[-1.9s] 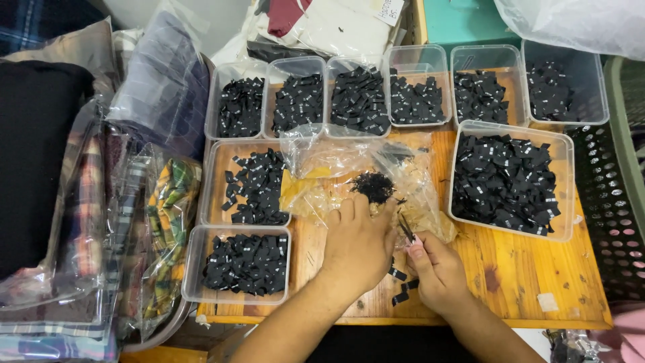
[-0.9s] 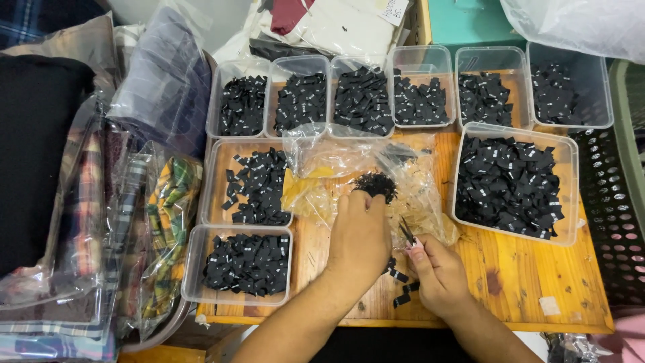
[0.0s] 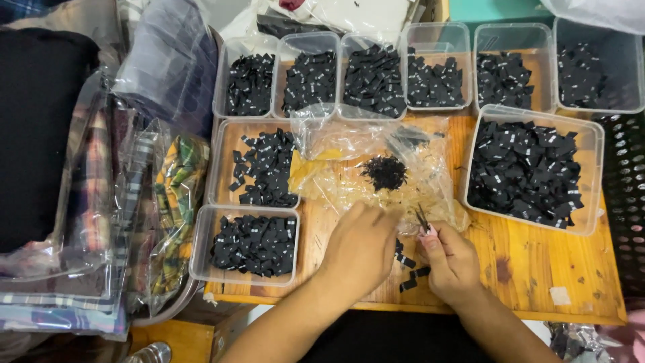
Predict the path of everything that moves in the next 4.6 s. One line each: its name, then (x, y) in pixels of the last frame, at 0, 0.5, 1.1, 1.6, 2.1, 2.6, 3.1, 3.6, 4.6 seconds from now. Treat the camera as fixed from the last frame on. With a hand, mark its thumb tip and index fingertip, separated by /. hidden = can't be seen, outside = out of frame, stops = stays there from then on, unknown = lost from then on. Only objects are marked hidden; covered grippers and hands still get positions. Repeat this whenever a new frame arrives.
small pink thread snips: (425, 226) (428, 226) (426, 228) (422, 227) (421, 226) (414, 230) (410, 229) stops
small black fabric label: hidden hidden (377, 256) (402, 217) (394, 214) stops
left hand: (394, 229)/(402, 208) (386, 254)/(390, 238) (396, 248)/(398, 241) (405, 223)/(408, 216) (396, 218)/(375, 227) (391, 215)/(395, 206) (389, 211)/(395, 211) (391, 210)/(394, 210) (393, 213)/(397, 215)
right hand: (430, 237)/(419, 239) (433, 237)/(423, 244) (431, 238)/(421, 242) (427, 237)/(413, 237) (424, 237)/(409, 232) (418, 239)/(411, 247) (415, 239)/(408, 244) stops

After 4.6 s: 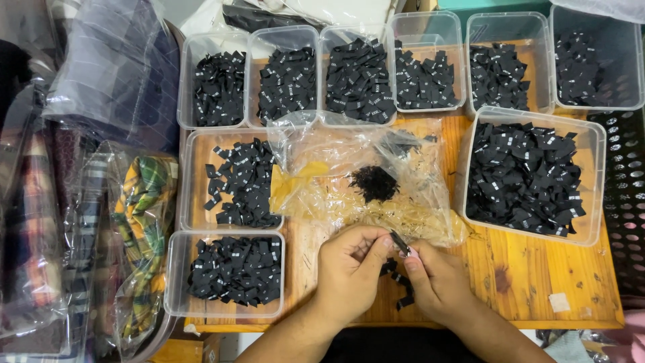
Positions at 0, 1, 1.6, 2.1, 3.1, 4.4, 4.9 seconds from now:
small pink thread snips: (404, 248) (403, 247) (402, 247) (400, 243) (419, 243) (416, 243) (411, 247)
left hand: (388, 238)/(393, 240) (389, 239)/(392, 236) (390, 239)/(395, 240) (388, 238)/(391, 238) (386, 240)/(394, 237) (389, 241)/(389, 227) (389, 239)/(389, 232)
right hand: (408, 260)/(404, 263) (407, 258)/(404, 266) (406, 258)/(404, 266) (405, 254)/(405, 267) (425, 252)/(413, 266) (422, 253)/(413, 267) (417, 256)/(410, 269)

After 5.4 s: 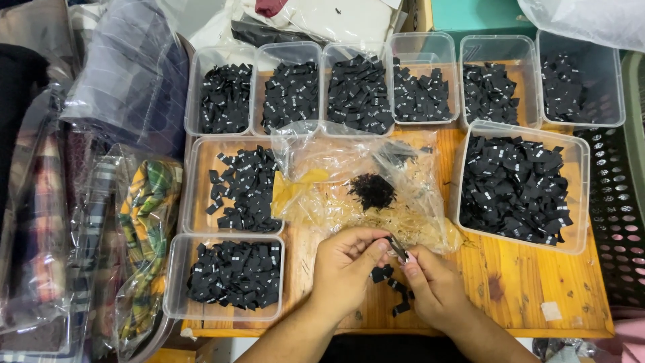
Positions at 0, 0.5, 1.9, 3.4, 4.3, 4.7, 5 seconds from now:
left hand: (386, 245)/(390, 234) (386, 247)/(388, 241) (387, 247)/(389, 249) (384, 243)/(388, 242) (360, 229)/(380, 223) (359, 282)/(361, 278) (242, 230)/(237, 211)
right hand: (409, 263)/(402, 272) (407, 264)/(399, 268) (404, 265)/(401, 275) (404, 261)/(401, 272) (418, 256)/(410, 273) (416, 253)/(410, 271) (410, 258)/(399, 267)

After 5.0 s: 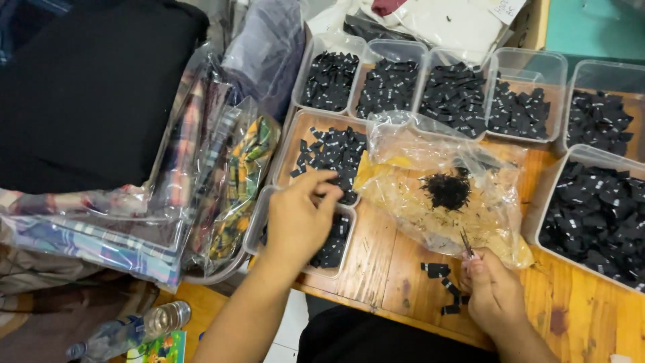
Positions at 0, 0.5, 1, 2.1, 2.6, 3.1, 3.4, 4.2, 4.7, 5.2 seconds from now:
small pink thread snips: (470, 251) (475, 252) (473, 251) (487, 250) (483, 250) (475, 254) (475, 253) (473, 251) stops
small black fabric label: hidden hidden hidden (465, 242) (466, 226) (469, 233) (470, 235) (468, 234) hidden hidden
left hand: (336, 190)/(335, 174) (380, 229)/(386, 221) (440, 269)/(446, 254) (461, 249)/(466, 241) (464, 231)/(466, 226) (465, 236)/(469, 235) stops
right hand: (477, 262)/(462, 270) (482, 260)/(470, 277) (479, 262)/(469, 273) (491, 265)/(475, 273) (486, 260)/(472, 268) (482, 261)/(471, 273) (481, 262)/(472, 273) (478, 261)/(471, 274) (475, 260)/(466, 269) (472, 261)/(465, 269)

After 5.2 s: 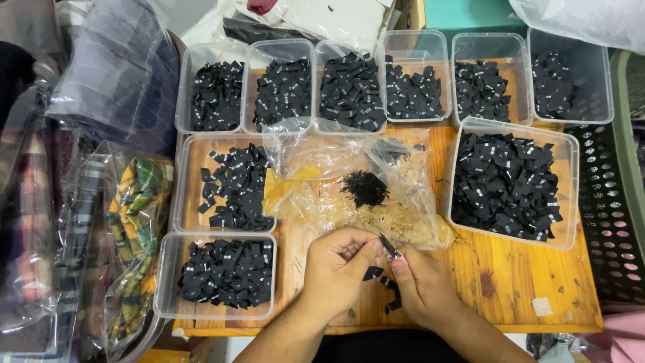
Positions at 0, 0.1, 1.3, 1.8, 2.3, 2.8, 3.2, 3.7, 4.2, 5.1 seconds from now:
small pink thread snips: (392, 251) (392, 251) (405, 247) (404, 248) (403, 247) (402, 248) (401, 249) (396, 251) stops
left hand: (380, 244)/(384, 245) (380, 244)/(384, 244) (381, 243)/(381, 225) (377, 242)/(380, 234) (380, 244)/(386, 238) (377, 249)/(378, 228) (379, 241)/(383, 230) (377, 243)/(380, 236) (379, 246)/(382, 241) (380, 247)/(383, 246)
right hand: (396, 263)/(393, 271) (396, 262)/(393, 272) (411, 257)/(402, 271) (411, 258)/(402, 273) (410, 257)/(401, 273) (409, 257)/(401, 272) (408, 258)/(398, 270) (404, 261)/(397, 270) stops

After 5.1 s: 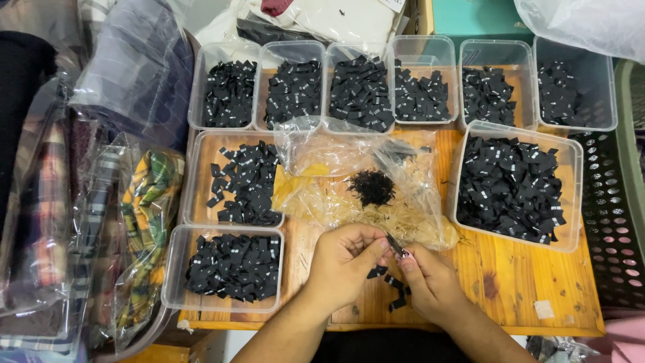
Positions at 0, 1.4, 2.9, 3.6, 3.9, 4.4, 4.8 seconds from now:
left hand: (387, 244)/(390, 243) (384, 242)/(386, 244) (386, 246)/(387, 249) (379, 239)/(384, 222) (365, 229)/(378, 218) (371, 251)/(378, 242) (273, 248)/(273, 233)
right hand: (405, 260)/(401, 270) (403, 258)/(400, 272) (405, 258)/(402, 272) (413, 256)/(406, 271) stops

